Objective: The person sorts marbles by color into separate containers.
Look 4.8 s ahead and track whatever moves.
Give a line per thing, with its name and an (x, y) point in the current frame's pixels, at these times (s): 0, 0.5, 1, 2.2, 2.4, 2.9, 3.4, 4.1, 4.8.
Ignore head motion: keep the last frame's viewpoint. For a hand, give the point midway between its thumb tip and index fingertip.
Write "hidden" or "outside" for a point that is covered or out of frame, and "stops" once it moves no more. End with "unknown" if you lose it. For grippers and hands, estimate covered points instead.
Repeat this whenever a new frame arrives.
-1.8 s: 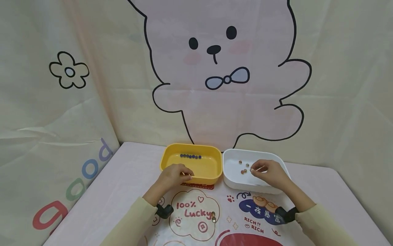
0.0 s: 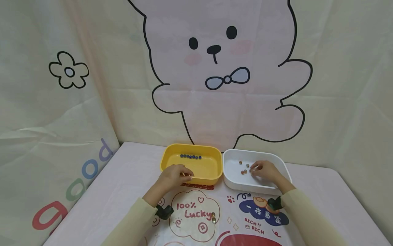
glass marble: (213, 215) (213, 215) (213, 215) (213, 215) (213, 215) (213, 215) (213, 214) (213, 213) (216, 205)
right hand: (256, 173) (257, 170) (254, 174) (222, 208) (218, 212) (215, 215) (214, 215) (214, 215) (217, 206)

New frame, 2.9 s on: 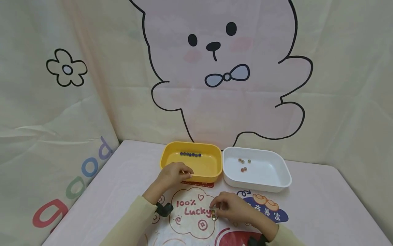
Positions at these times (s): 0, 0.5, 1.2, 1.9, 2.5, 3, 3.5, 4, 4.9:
glass marble: (213, 211) (213, 212) (213, 211) (216, 203) (225, 185) (241, 168) (250, 166) (252, 169) (256, 164)
right hand: (215, 212) (214, 213) (214, 213) (217, 204) (229, 187) (245, 170) (253, 168) stops

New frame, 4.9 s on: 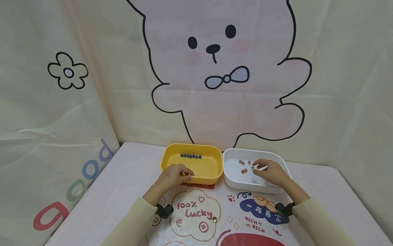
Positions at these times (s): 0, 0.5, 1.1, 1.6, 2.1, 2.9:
glass marble: (214, 219) (214, 219) (214, 219) (214, 219) (214, 219) (217, 211)
right hand: (256, 170) (249, 176) (227, 198) (217, 218) (214, 222) (218, 216)

